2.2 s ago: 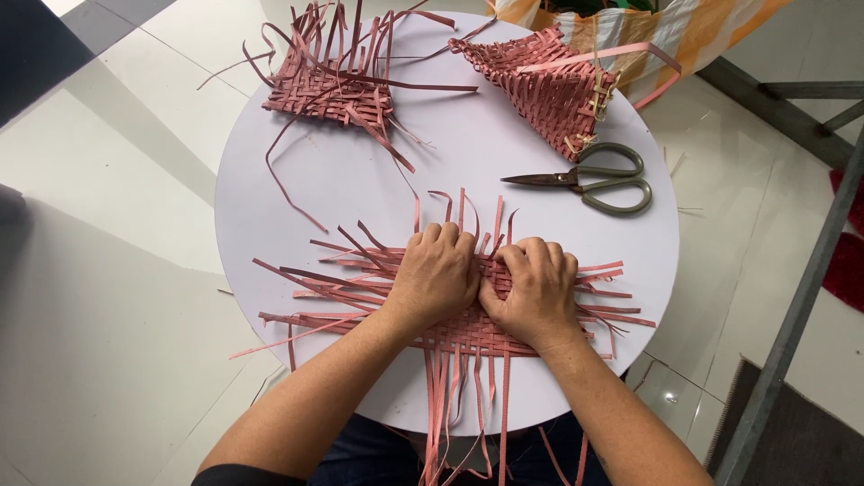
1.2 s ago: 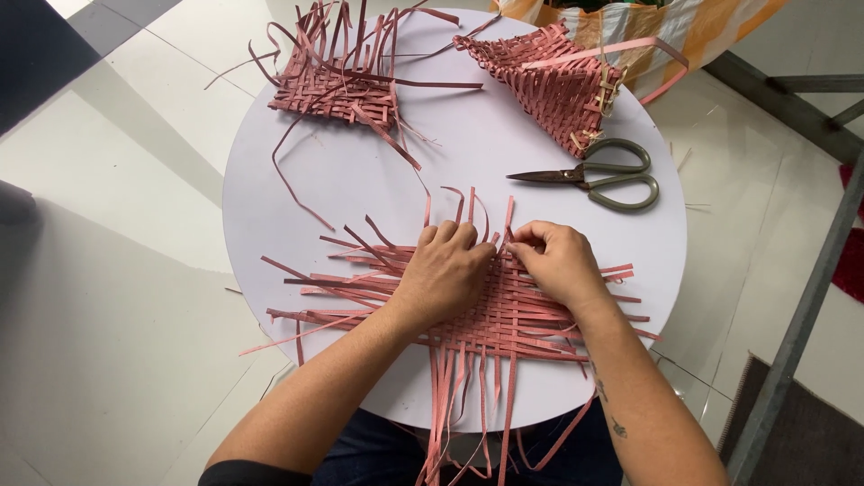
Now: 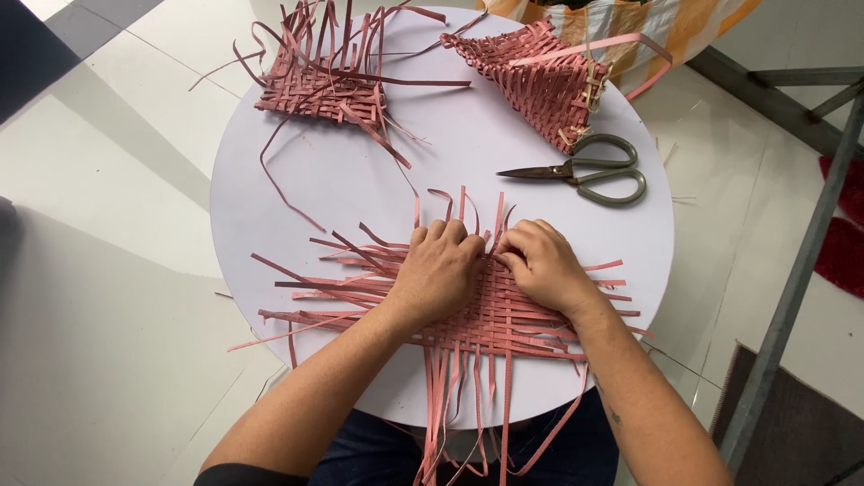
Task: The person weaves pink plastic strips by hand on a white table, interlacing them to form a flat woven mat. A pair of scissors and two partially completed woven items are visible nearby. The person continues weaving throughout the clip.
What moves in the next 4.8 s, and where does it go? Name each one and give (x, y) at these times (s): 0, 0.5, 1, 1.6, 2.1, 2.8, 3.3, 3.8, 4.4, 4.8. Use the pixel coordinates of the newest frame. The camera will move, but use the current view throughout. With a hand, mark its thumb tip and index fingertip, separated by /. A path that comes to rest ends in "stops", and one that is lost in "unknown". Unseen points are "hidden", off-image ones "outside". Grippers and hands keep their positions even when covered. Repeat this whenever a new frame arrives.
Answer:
flat pink woven mat: (474, 305) (478, 305) (476, 302) (472, 305) (464, 305) (457, 302) stops
left hand: (478, 262)/(476, 258) (479, 267)/(474, 264) (479, 260)/(475, 259) (488, 284)/(474, 260) (460, 244)/(466, 227) (489, 360)/(451, 338) (473, 353)/(441, 342) (475, 345)/(440, 342) (462, 337)/(431, 345) (458, 338)/(430, 342)
right hand: (502, 257)/(501, 258) (503, 269)/(502, 260) (514, 327)/(515, 285) (498, 336)/(504, 291) (473, 266)/(468, 259) (480, 272)/(467, 266) (476, 270)/(444, 261) (470, 267)/(455, 264) (448, 268)/(435, 263) (458, 268)/(442, 268)

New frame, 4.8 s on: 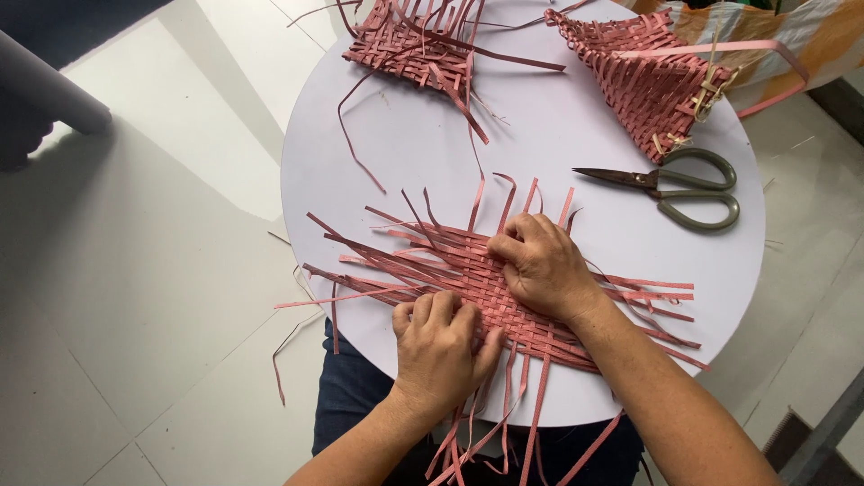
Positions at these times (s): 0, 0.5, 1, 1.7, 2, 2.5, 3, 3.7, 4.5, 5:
flat pink woven mat: (502, 288) (503, 287) (502, 290) (494, 287) (494, 286) (500, 287) (501, 285) (535, 294) (539, 292) (566, 298)
left hand: (500, 326)/(471, 323) (501, 329)/(475, 328) (509, 335)/(477, 324) (486, 339)/(445, 328) (487, 336)/(448, 332) (488, 346)/(461, 335) (498, 354)/(462, 329) (447, 244)/(448, 215) (514, 259)/(518, 249) (567, 280)/(559, 262)
right hand: (513, 257)/(496, 253) (486, 280)/(488, 275) (489, 272)/(493, 280) (470, 266)/(450, 255) (477, 268)/(467, 261) (484, 267)/(478, 262) (480, 263)/(470, 258) (536, 283)/(561, 244) (565, 281)/(574, 257) (616, 267)/(616, 262)

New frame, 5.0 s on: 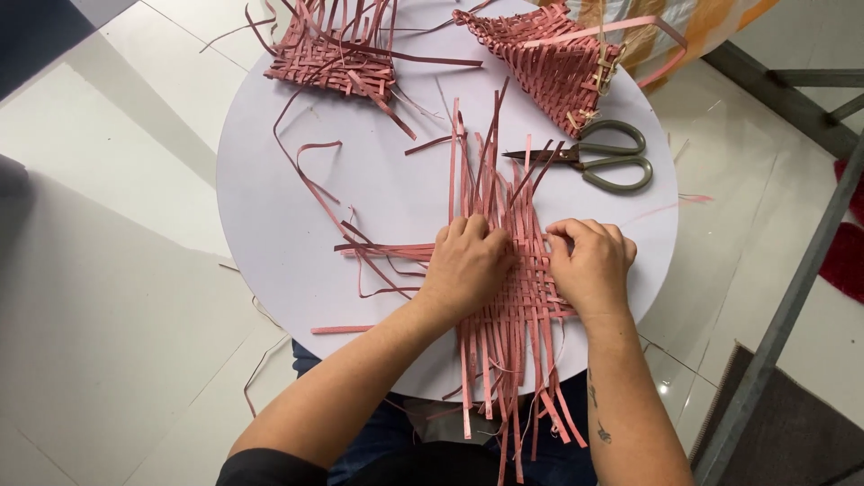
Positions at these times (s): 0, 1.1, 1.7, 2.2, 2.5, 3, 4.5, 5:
flat pink woven mat: (512, 278) (500, 285) (503, 285) (500, 286) (500, 285) (510, 287) (501, 292) (509, 310)
long pink plastic strip: hidden hidden hidden hidden hidden hidden (832, 422) outside
left hand: (509, 261)/(499, 246) (502, 267)/(488, 251) (504, 263)/(491, 254) (503, 262)/(494, 255) (504, 262)/(503, 249) (494, 267)/(526, 248) (514, 282)/(552, 283) (602, 367)/(626, 364)
right hand: (552, 242)/(550, 237) (528, 255)/(519, 251) (553, 262)/(546, 251) (539, 264)/(527, 252) (540, 260)/(530, 254) (701, 385)/(705, 384) (839, 438)/(835, 422) (854, 402)/outside

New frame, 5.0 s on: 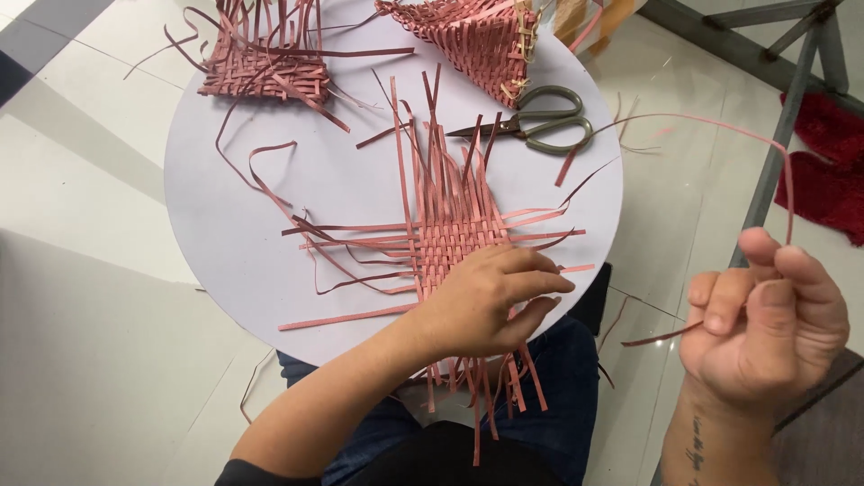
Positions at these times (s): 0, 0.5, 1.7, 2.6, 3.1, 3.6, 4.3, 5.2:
long pink plastic strip: (763, 139) (803, 86) (661, 175) (602, 146) (585, 143) (588, 158) (585, 154) (641, 191)
left hand: (552, 297)/(571, 290) (559, 352)/(571, 344) (475, 224)/(483, 217) (480, 223)/(485, 210) (480, 225)/(490, 214) (477, 227)/(488, 214) (479, 228)/(486, 214) (483, 222)/(486, 207)
right hand: (770, 285)/(783, 255) (697, 254)/(736, 228) (535, 205)/(537, 214) (495, 140)/(508, 143) (482, 160)/(517, 152) (491, 170)/(481, 161) (488, 166)/(489, 161) (548, 172)/(546, 187)

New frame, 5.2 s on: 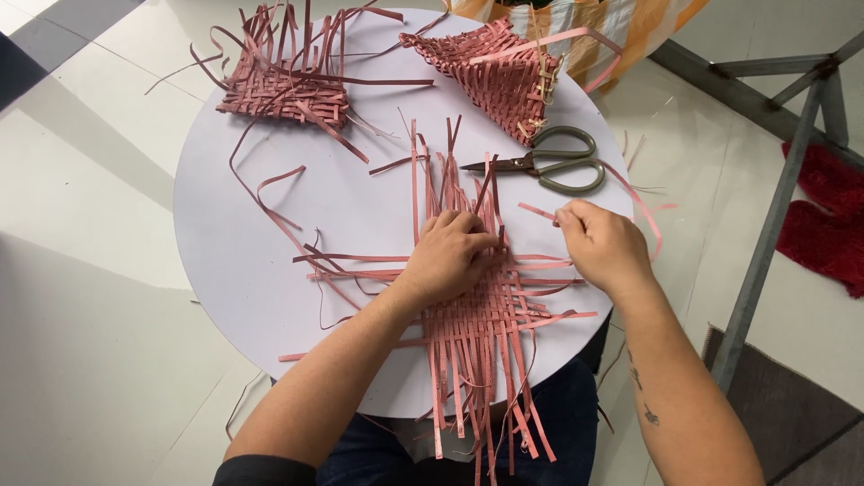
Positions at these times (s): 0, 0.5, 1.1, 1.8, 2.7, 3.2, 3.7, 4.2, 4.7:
long pink plastic strip: (657, 246) (647, 229) (631, 235) (628, 238) (634, 240) (624, 228) (636, 234) stops
left hand: (494, 261)/(497, 246) (495, 261)/(498, 247) (494, 259)/(501, 242) (494, 259)/(494, 244) (500, 262)/(496, 235) (487, 243)/(488, 232) (489, 207)/(487, 207) (493, 234)/(493, 225) (493, 227)/(492, 219)
right hand: (564, 218)/(561, 232) (546, 247)/(530, 245) (533, 238)/(522, 237) (528, 242)/(524, 240) (521, 240)/(518, 244) (511, 238)/(512, 235) (508, 242)/(512, 243) stops

